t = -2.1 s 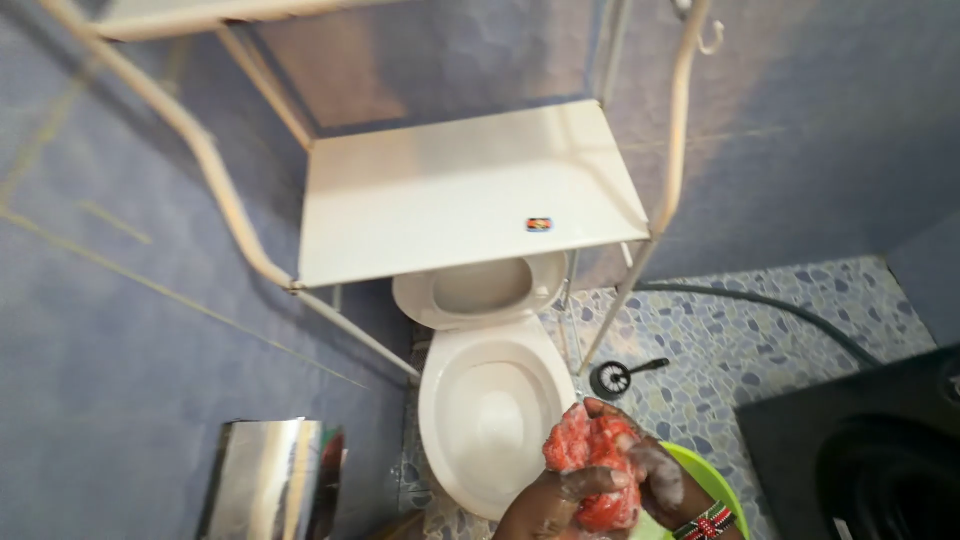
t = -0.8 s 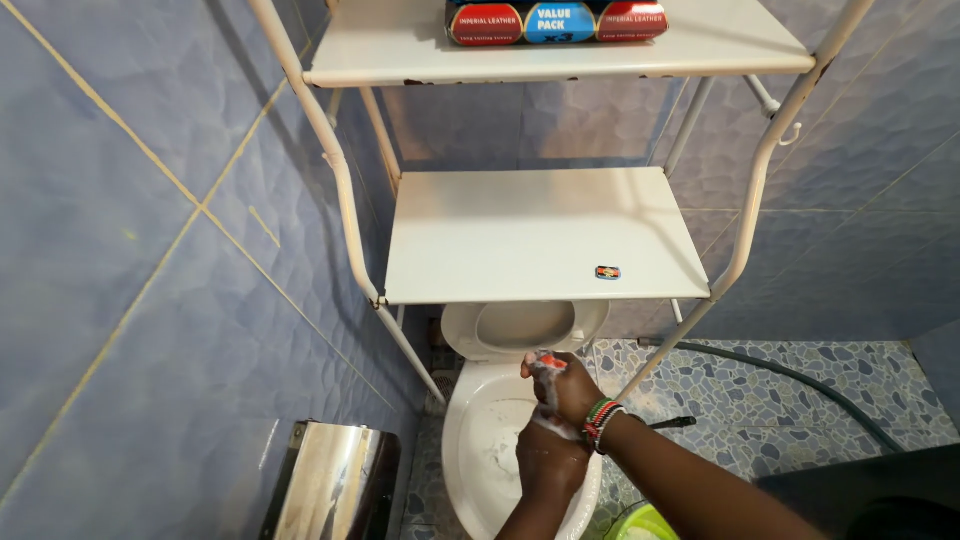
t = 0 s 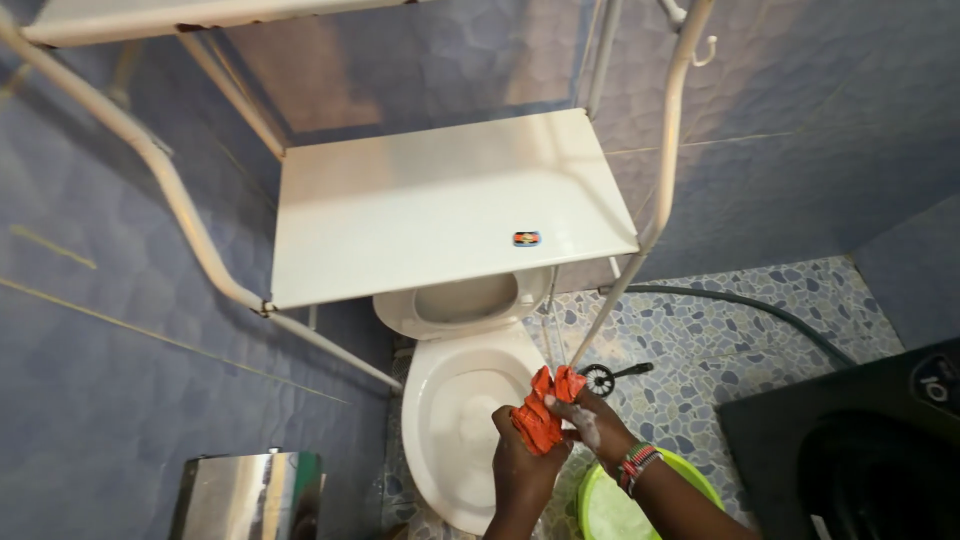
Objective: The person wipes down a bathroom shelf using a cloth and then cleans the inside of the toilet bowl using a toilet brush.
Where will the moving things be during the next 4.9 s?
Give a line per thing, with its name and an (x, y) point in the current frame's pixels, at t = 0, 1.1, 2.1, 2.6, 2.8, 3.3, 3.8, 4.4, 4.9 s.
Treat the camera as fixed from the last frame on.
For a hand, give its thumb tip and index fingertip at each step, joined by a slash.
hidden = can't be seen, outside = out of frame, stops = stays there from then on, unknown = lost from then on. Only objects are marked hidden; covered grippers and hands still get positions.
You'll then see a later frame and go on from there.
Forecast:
orange cleaning cloth: (545, 409) (699, 533) (716, 485) (692, 344) (714, 318) (654, 290) (583, 226) (538, 242) (541, 247)
small soap label: (526, 237) (526, 237) (526, 237) (526, 237) (526, 237) hidden hidden (444, 238) (469, 128)
left hand: (570, 443)/(523, 413) (512, 520)/outside (712, 523)/(677, 459) (593, 369)/(572, 339) (564, 346)/(547, 323) (551, 315)/(573, 282) (534, 311)/(548, 289) (431, 226)/(424, 211) outside
right hand: (550, 393)/(547, 401) outside/(865, 484) (737, 505)/(695, 399) (724, 316)/(723, 280) (734, 290)/(780, 255) (666, 257)/(680, 248) (585, 268)/(586, 218) (522, 297)/(497, 253) (524, 305)/(495, 259)

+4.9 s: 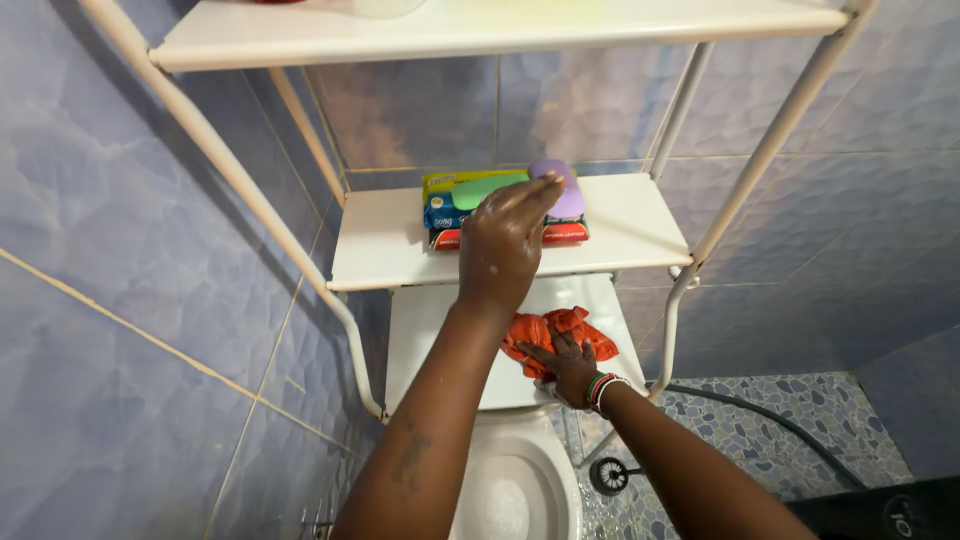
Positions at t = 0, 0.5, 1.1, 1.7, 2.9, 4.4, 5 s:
orange cleaning cloth: (558, 339) (551, 338) (533, 331) (605, 357) (456, 314) (556, 371) (601, 339)
small soap label: (524, 269) (565, 191) stops
left hand: (545, 208)/(561, 182) (514, 212)/(546, 178) (500, 391)/(445, 353) (505, 391)/(451, 351) (487, 400)/(440, 360) (489, 403)/(462, 362) (489, 400)/(464, 360)
right hand: (539, 384)/(521, 342) (538, 384)/(520, 342) (512, 384)/(497, 343) (593, 391)/(584, 358) (436, 323)/(432, 307) (535, 414)/(522, 375) (587, 346)/(617, 307)

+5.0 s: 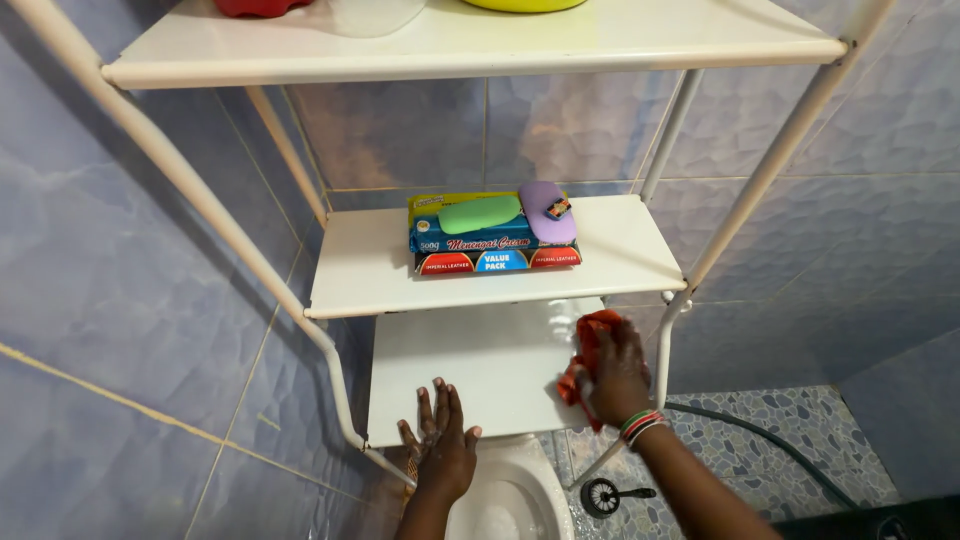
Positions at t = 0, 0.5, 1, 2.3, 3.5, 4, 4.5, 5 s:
orange cleaning cloth: (591, 360) (577, 323) (416, 346) (470, 342) (574, 411) (550, 430) (485, 485) (577, 467)
left hand: (477, 428)/(450, 387) (475, 428)/(443, 386) (483, 423)/(438, 390) (397, 428)/(365, 416) (353, 427)/(327, 416) (504, 431)/(484, 413) (481, 448)/(476, 419) (548, 397)/(542, 363)
right hand: (577, 368)/(606, 327) (539, 332)/(561, 301) (410, 354)/(410, 338) (442, 381)/(454, 340) (601, 441)/(582, 402) (561, 421)/(556, 383) (531, 464)/(508, 421) (577, 519)/(553, 385)

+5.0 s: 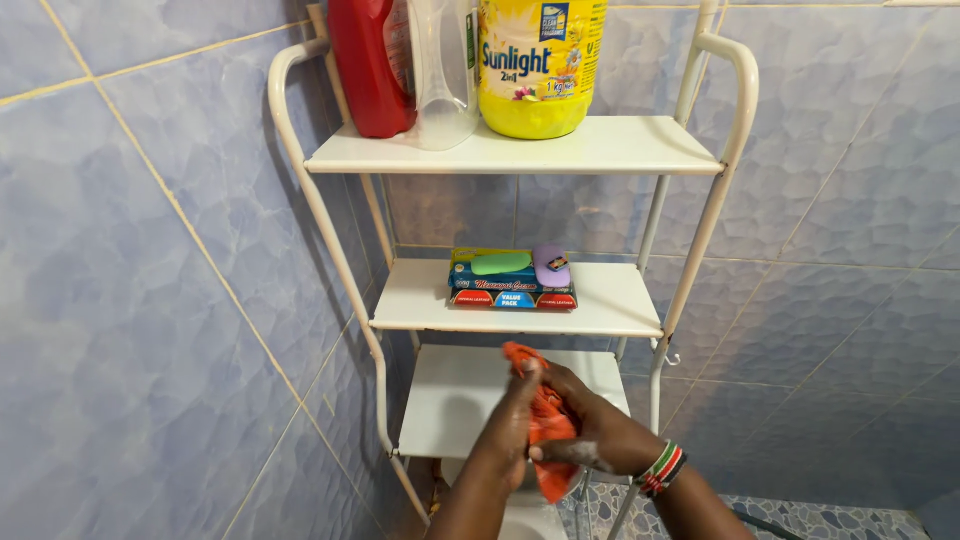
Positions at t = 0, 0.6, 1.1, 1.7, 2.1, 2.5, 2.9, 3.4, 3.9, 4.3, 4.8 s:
orange cleaning cloth: (546, 420) (595, 304) (583, 264) (608, 283) (541, 350) (426, 310) (415, 332) (402, 327) (391, 360) (422, 332) (525, 346)
left hand: (528, 365)/(533, 358) (521, 365)/(510, 327) (520, 337)/(513, 319) (509, 329)/(509, 323) (504, 331)/(508, 326) (384, 339)/(355, 326) (365, 328)/(361, 321) (361, 331)/(358, 323) (364, 333)/(363, 327) (370, 332)/(363, 321) (399, 318)/(353, 297)
right hand: (539, 444)/(533, 362) (600, 321)/(609, 279) (585, 287)/(588, 265) (599, 315)/(613, 299) (552, 374)/(552, 344) (441, 327)/(425, 284) (408, 334)/(420, 319) (404, 296)/(422, 275) (371, 334)/(351, 308) (449, 354)/(415, 339) (541, 352)/(508, 316)

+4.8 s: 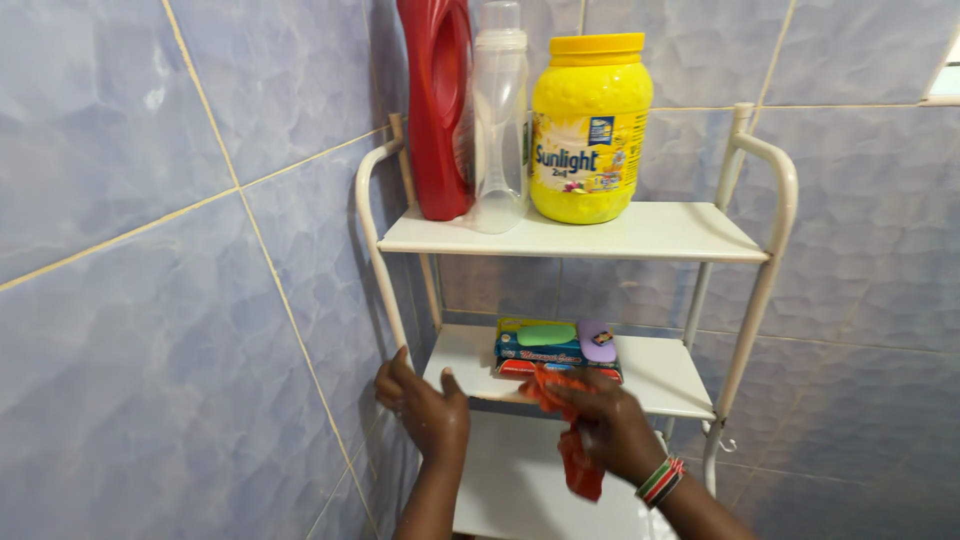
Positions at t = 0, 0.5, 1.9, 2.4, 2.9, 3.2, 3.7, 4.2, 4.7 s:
orange cleaning cloth: (562, 413) (684, 173) (667, 214) (620, 251) (472, 272) (361, 225) (351, 228) (386, 288) (404, 370)
left hand: (444, 375)/(406, 352) (592, 294)/(575, 238) (592, 254)/(581, 236) (574, 259)/(578, 244) (433, 310)/(435, 295) (386, 339)/(385, 322) (349, 366)/(348, 351) (373, 391)/(368, 379) (399, 427)/(391, 416)
right hand: (577, 420)/(547, 382) (706, 153)/(717, 104) (652, 234)/(656, 227) (629, 292)/(605, 255) (480, 297)/(460, 254) (373, 230)/(362, 191) (361, 263)/(334, 218) (397, 352)/(372, 327) (415, 436)/(400, 418)

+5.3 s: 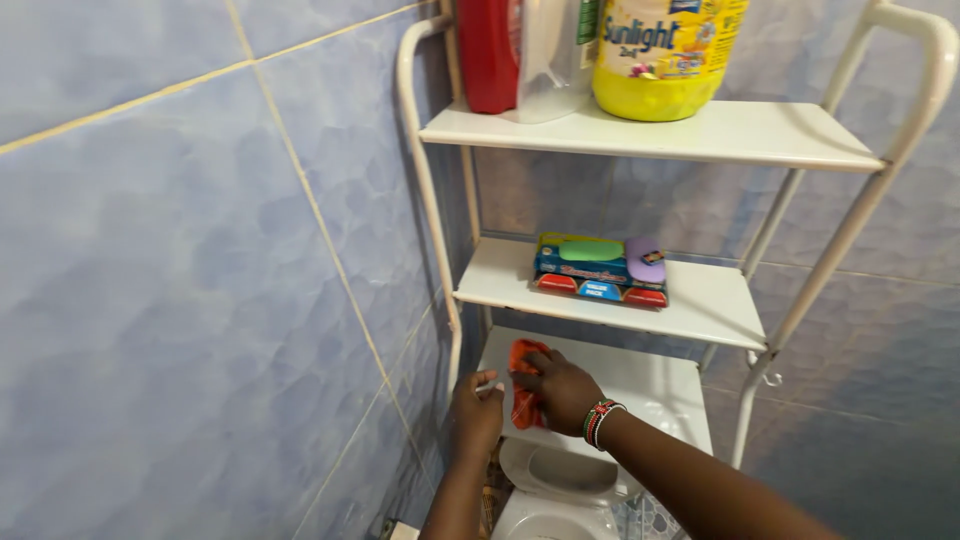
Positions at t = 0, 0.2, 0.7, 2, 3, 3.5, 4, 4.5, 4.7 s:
orange cleaning cloth: (528, 381) (581, 428) (661, 433) (713, 395) (710, 375) stops
left hand: (499, 389)/(492, 378) (530, 406)/(523, 395) (597, 415)/(584, 401) (460, 323)/(465, 337) (455, 321)/(468, 333) (456, 325)/(467, 337) (458, 325)/(468, 335) (458, 326)/(470, 336) (452, 344)/(464, 352)
right hand: (545, 414)/(517, 384) (595, 443)/(570, 409) (678, 447)/(679, 411) (715, 383)/(727, 376) (723, 367)/(735, 359) stops

